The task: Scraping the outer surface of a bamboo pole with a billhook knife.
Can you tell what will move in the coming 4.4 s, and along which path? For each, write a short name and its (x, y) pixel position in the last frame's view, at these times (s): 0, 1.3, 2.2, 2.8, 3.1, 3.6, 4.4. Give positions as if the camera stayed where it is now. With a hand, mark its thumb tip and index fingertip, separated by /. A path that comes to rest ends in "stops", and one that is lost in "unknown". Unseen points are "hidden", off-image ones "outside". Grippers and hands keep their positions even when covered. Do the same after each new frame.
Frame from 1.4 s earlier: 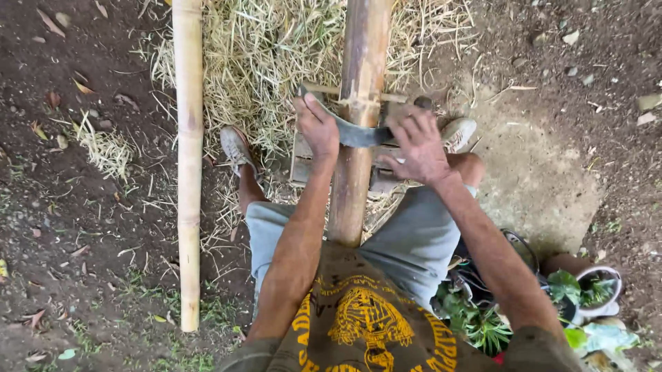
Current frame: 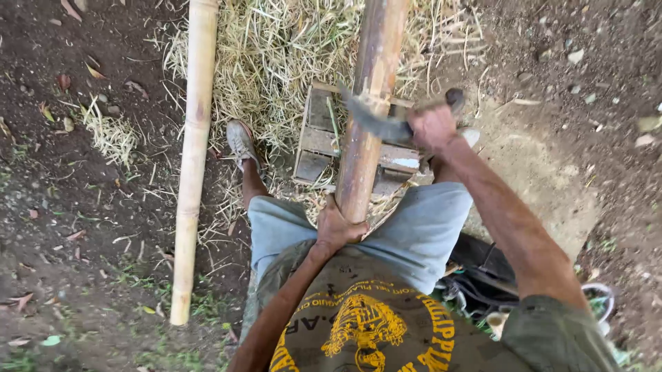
curved billhook knife: (397, 130) (388, 164) (387, 154) (393, 123) (394, 120) (389, 130) (385, 145)
right hand: (412, 116)/(417, 124) (411, 157)/(406, 145) (405, 140)/(404, 134) (412, 125)/(412, 119) (411, 120)/(417, 118) (397, 124)/(411, 122) (404, 124)/(406, 131)

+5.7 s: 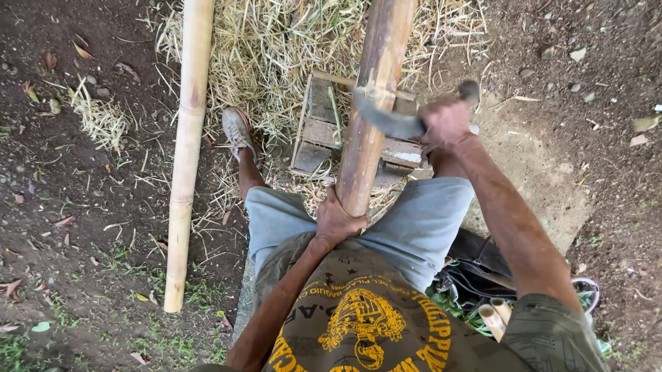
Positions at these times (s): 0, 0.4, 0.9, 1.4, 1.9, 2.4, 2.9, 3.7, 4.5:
curved billhook knife: (404, 126) (419, 95) (412, 112) (421, 88) (395, 130) (385, 142) (392, 134) (380, 143) (384, 109)
left hand: (366, 216)/(338, 190) (365, 217)/(337, 189) (366, 217)/(339, 192) (368, 218)/(339, 194) (366, 200)/(333, 173) (336, 96)/(340, 106) (329, 98)/(335, 111) (326, 100)/(332, 113) (325, 68)/(335, 78)
right hand: (429, 114)/(428, 117) (437, 120)/(442, 120) (431, 120)/(431, 121) (434, 108)/(432, 105) (415, 136)/(419, 126) (405, 146)/(408, 136) (426, 143)/(433, 133) (413, 128)/(409, 133) (424, 89)/(422, 94)

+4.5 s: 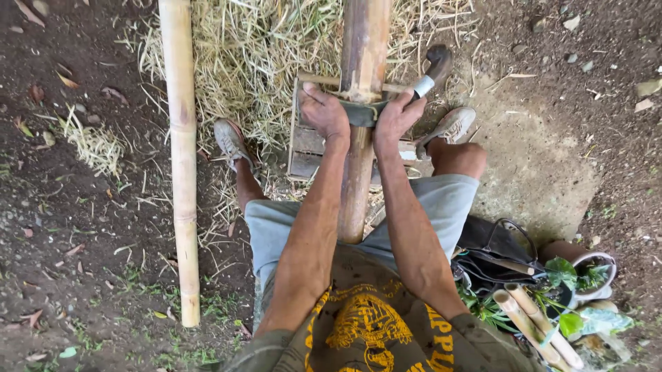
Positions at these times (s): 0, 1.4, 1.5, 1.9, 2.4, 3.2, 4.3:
curved billhook knife: (372, 114) (377, 107) (373, 130) (374, 142) (374, 148) (374, 143) (374, 150)
left hand: (306, 80)/(319, 87) (312, 73)/(323, 78) (310, 101)/(320, 104) (313, 114)/(327, 126) (311, 120)/(325, 133) (314, 114)/(329, 125) (310, 124)/(325, 135)
right hand: (412, 88)/(411, 92) (412, 81)/(407, 83) (408, 105)/(406, 108) (409, 116)/(404, 124) (410, 126)/(405, 132) (408, 121)/(405, 124) (410, 129)/(410, 133)

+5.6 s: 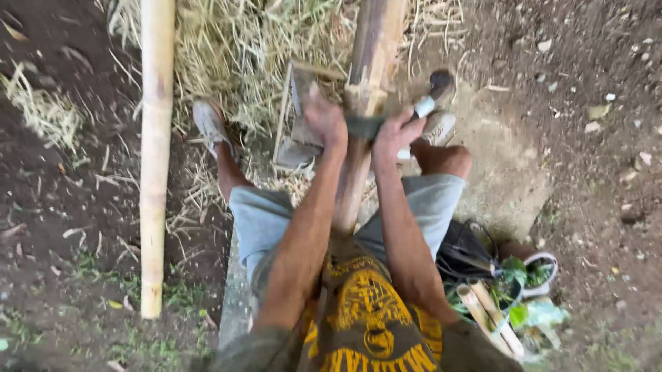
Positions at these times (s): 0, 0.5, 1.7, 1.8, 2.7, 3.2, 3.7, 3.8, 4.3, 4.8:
curved billhook knife: (372, 127) (376, 118) (372, 143) (372, 136) (379, 103) (375, 138) (373, 144) (373, 146) (373, 117) (377, 124)
left hand: (313, 90)/(329, 104) (321, 85)/(333, 100) (311, 102)/(322, 110) (314, 97)/(327, 110) (313, 60)/(331, 77) (314, 100)/(328, 98) (314, 99)/(330, 111) (314, 102)/(324, 113) (316, 89)/(322, 93) (359, 207)/(348, 183)
right hand: (411, 115)/(416, 119) (418, 106)/(421, 105) (410, 122)/(411, 124) (413, 119)/(411, 121) (420, 81)/(422, 85) (413, 119)/(415, 118) (410, 126)/(407, 130) (412, 129)/(411, 135) (415, 99)/(409, 103) (417, 97)/(408, 108)

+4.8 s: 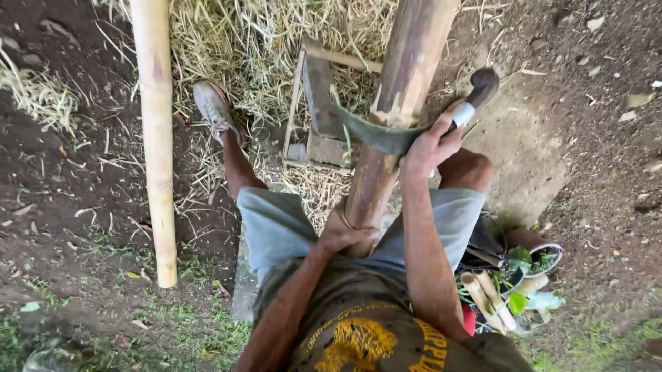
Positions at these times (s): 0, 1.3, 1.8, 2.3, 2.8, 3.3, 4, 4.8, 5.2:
curved billhook knife: (400, 141) (398, 152) (380, 171) (380, 146) (392, 140) (393, 121) (384, 138) (389, 114) (390, 117)
left hand: (375, 234)/(363, 200) (370, 138)/(368, 141) (375, 237)/(343, 206) (379, 239)/(358, 203) (353, 106)/(352, 115) (347, 87)/(355, 99) (332, 99)/(349, 117) (337, 71)/(352, 86) (342, 83)/(349, 86)
right hand: (449, 116)/(437, 125) (434, 132)/(423, 137) (420, 152)/(413, 154) (424, 127)/(419, 131) (426, 118)/(420, 123) (430, 101)/(424, 103) (418, 115)/(413, 121) (428, 95)/(425, 93) (432, 96)/(424, 97)

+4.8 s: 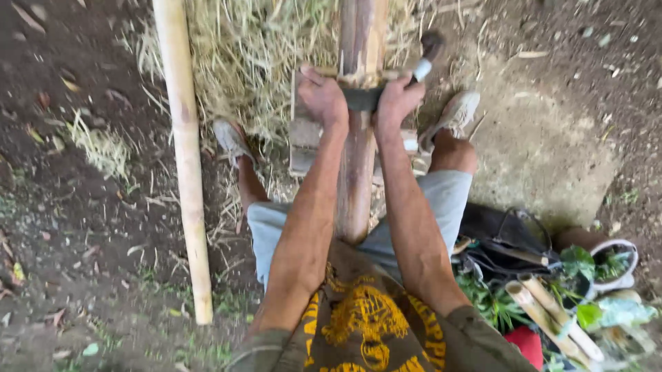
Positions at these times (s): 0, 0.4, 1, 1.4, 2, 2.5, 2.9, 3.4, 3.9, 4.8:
curved billhook knife: (370, 99) (372, 101) (372, 69) (372, 94) (371, 119) (370, 122) (370, 125) (374, 126) (371, 117) (374, 115)
left hand: (306, 66)/(326, 78) (315, 76)/(325, 80) (303, 43)/(321, 60) (308, 63)/(326, 72) (304, 93)/(322, 107) (305, 88)/(326, 104) (309, 91)/(324, 108) (313, 91)/(331, 103) (309, 78)/(330, 93) (311, 80)/(331, 91)
right hand: (407, 74)/(407, 74) (410, 73)/(406, 78) (413, 46)/(412, 47) (413, 66)/(409, 70) (406, 97)/(404, 106) (408, 101)/(408, 106) (409, 103)/(410, 111) (414, 101)/(415, 109) (412, 92)/(413, 98) (412, 93)/(409, 101)

